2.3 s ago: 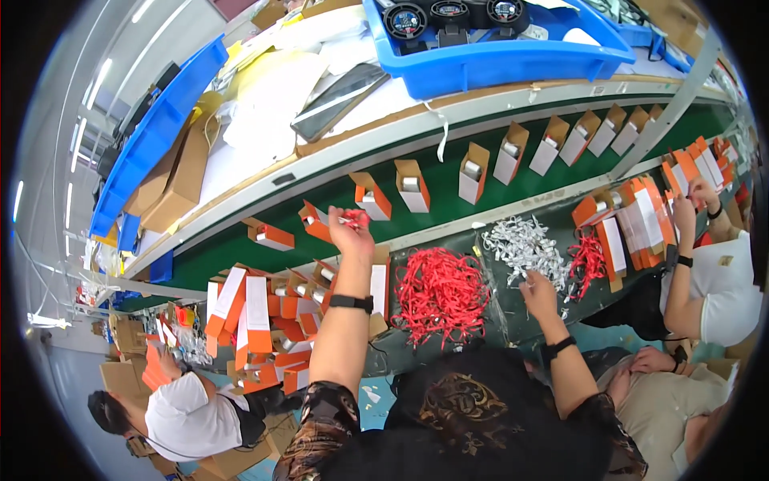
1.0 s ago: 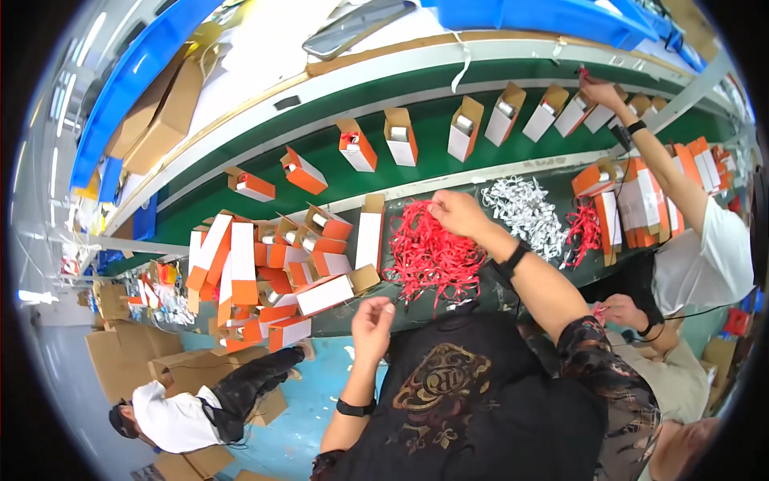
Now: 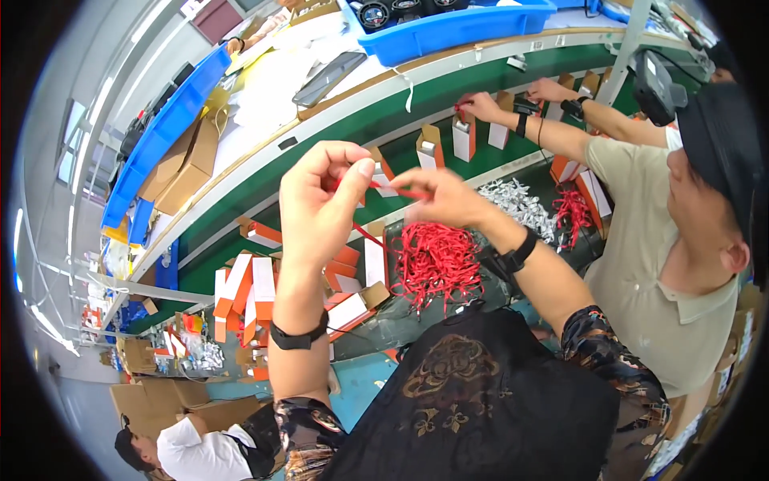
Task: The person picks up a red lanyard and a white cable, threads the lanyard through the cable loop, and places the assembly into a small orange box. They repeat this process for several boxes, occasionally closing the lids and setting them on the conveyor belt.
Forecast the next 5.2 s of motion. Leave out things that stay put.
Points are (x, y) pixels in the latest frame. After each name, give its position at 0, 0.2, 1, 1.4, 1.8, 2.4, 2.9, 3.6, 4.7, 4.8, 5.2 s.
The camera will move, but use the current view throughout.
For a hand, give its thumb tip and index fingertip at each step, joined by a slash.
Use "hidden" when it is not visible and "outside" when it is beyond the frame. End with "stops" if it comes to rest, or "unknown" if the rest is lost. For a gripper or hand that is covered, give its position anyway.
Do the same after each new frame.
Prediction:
red lanyard: (375, 186) (371, 202) (403, 271) (407, 267) (411, 263) (403, 277) (407, 251) (309, 191) (326, 195) stops
coiled white cable: hidden hidden hidden hidden hidden (508, 242) (404, 258) (298, 194) (329, 190) stops
left hand: (372, 162)/(366, 155) (379, 160)/(374, 149) (368, 270)/(368, 272) (411, 259)/(431, 257) (397, 243)/(414, 234) (400, 255)/(392, 250) (385, 241)/(399, 240) (275, 188)/(287, 185) (434, 313)/(436, 306) (427, 328)/(427, 321) (392, 319)/(391, 314)
right hand: (403, 214)/(392, 188) (375, 270)/(355, 238) (429, 241)/(446, 258) (411, 218)/(408, 239) (414, 251)/(421, 230) (508, 244)/(509, 242) (417, 266)/(410, 254) (480, 272)/(478, 266) (448, 247)/(451, 238) (445, 234)/(449, 223) (441, 207)/(442, 211)

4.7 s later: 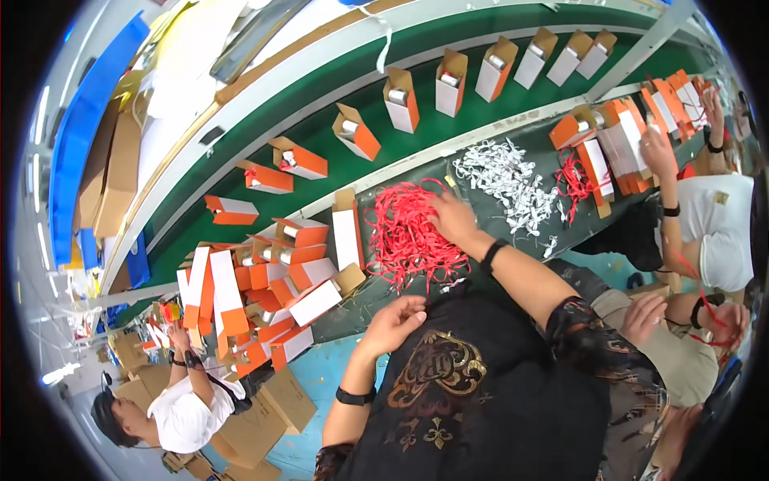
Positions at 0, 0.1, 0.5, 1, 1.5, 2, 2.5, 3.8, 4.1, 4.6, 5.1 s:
red lanyard: hidden hidden (425, 184) (408, 199) (348, 247) (329, 267) (342, 324) (379, 286) (379, 280) (363, 288) (381, 289)
coiled white cable: hidden hidden hidden hidden hidden hidden hidden hidden (478, 150) (364, 291) (365, 290)
left hand: (419, 310)/(420, 299) (412, 323)/(410, 311) (372, 315)/(370, 308) (413, 234)/(408, 213) (239, 228)/(270, 222) (212, 228)/(218, 205) (392, 297)/(386, 266) (368, 282)/(369, 274) (362, 282)/(359, 271) (342, 269)/(337, 255) (347, 278)/(381, 259)
right hand: (431, 218)/(433, 207) (426, 202)/(431, 189) (424, 180)/(425, 182) (380, 188)/(363, 190) (438, 211)/(441, 208) (386, 282)/(385, 286) (367, 362)/(388, 350) (476, 164)/(478, 161) (476, 154)/(480, 151) (373, 290)/(373, 289) (375, 287)/(378, 278)

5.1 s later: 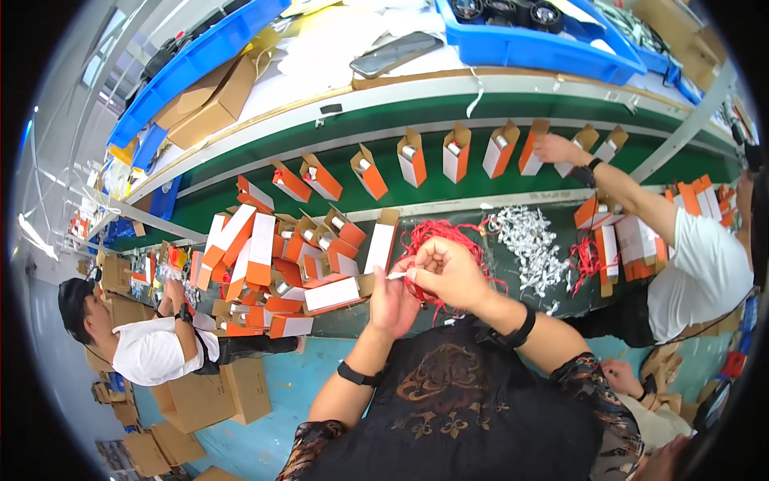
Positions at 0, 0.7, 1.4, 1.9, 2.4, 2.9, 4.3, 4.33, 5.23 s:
red lanyard: (411, 279) (388, 259) hidden hidden hidden (402, 181) (420, 275) (424, 269) (432, 220)
coiled white cable: (398, 275) (396, 263) hidden hidden hidden (409, 176) hidden hidden (425, 243)
small orange and white box: (411, 158) (411, 158) (411, 158) (411, 158) (390, 151) (399, 159) (401, 267) (401, 266) (398, 255)
left hand: (386, 262)/(417, 258) (368, 249)/(383, 249) (368, 146)/(369, 146) (388, 160)/(384, 163) (388, 164)/(363, 150) (421, 185)/(397, 165) (427, 282)/(407, 248) (426, 282)/(407, 249) (422, 273)/(396, 246)
right hand: (410, 272)/(414, 266) (404, 275)/(396, 266) (470, 250)/(468, 238) (471, 247)/(469, 235) (444, 209)/(442, 199) (448, 170)/(446, 172) (430, 277)/(423, 270) (431, 270)/(424, 263) (442, 212)/(436, 208)

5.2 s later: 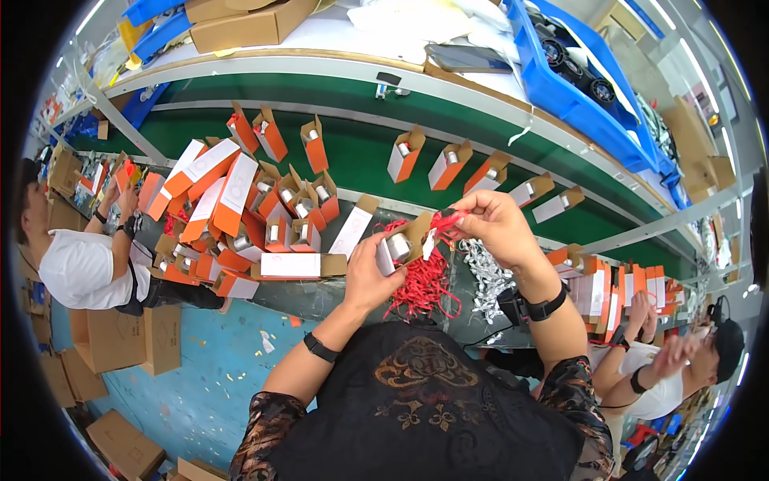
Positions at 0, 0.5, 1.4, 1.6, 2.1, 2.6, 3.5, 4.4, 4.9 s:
red lanyard: (443, 225) (414, 247) (399, 201) (407, 193) (412, 188) (409, 184) (405, 227) (289, 109) (293, 123)
coiled white cable: (429, 244) (418, 232) (399, 211) (405, 204) hidden hidden hidden hidden hidden
small orange and white box: (401, 248) (405, 252) (397, 209) (404, 204) (405, 193) (409, 189) (411, 221) (302, 111) (263, 146)
left hand: (402, 270)/(386, 237) (406, 271)/(396, 238) (400, 234)/(380, 205) (401, 231)/(385, 202) (409, 219)/(394, 192) (407, 212)/(390, 192) (400, 240)/(392, 223) (307, 111)/(279, 103) (300, 137)/(291, 141)
right hand: (456, 220)/(451, 215) (430, 249)/(425, 240) (419, 221)/(416, 207) (410, 225)/(409, 212) (423, 190)/(423, 179) (419, 206)/(416, 196) (399, 248)/(409, 230) (457, 291)/(461, 284) (468, 298)/(470, 293)

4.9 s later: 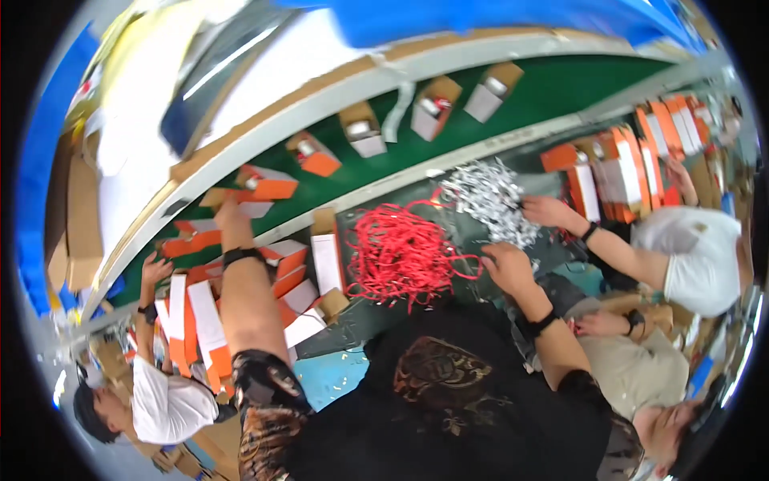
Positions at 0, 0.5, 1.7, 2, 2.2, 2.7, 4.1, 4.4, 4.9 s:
small orange and white box: (238, 204) (254, 181) stops
red lanyard: hidden hidden (475, 282) (410, 345) (373, 352) (325, 374) (343, 337) (354, 345) (374, 337)
coiled white cable: hidden hidden (477, 357) (414, 449) (395, 435) (408, 349) (355, 341) hidden hidden
left hand: (262, 173)/(259, 178) (270, 238)/(278, 230) (458, 283)/(467, 246) (433, 341)/(460, 306) (365, 340)/(381, 333) (271, 345)/(288, 356) (333, 332)/(338, 330) (347, 320)/(354, 318) (338, 307)/(375, 306)
right hand: (497, 262)/(499, 254) (496, 229)/(495, 220) (483, 349)/(483, 328) (404, 453)/(395, 436) (396, 440)/(388, 424) (406, 349)/(395, 340) (341, 327)/(335, 320) (351, 346)/(345, 340) (378, 341)/(360, 331)

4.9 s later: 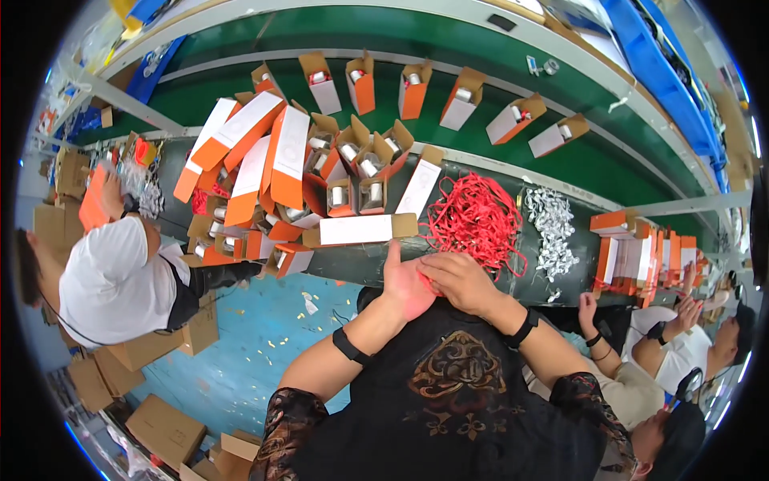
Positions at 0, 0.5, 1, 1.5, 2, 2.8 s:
red lanyard: (431, 283) (461, 275) (485, 270) (489, 266) (481, 269) (496, 259)
small orange and white box: (359, 230) (359, 230) (378, 238) (443, 245) (459, 247) (453, 250)
left hand: (396, 240)/(445, 249) (397, 262)/(385, 233) (371, 256)/(364, 229) (455, 260)/(434, 234) (456, 262)/(442, 243) (452, 268)/(433, 245)
right hand: (434, 288)/(423, 270) (457, 266)/(448, 262) (490, 261)/(483, 254) (497, 259)/(505, 251) (476, 285)/(491, 260) (524, 244)/(521, 231)

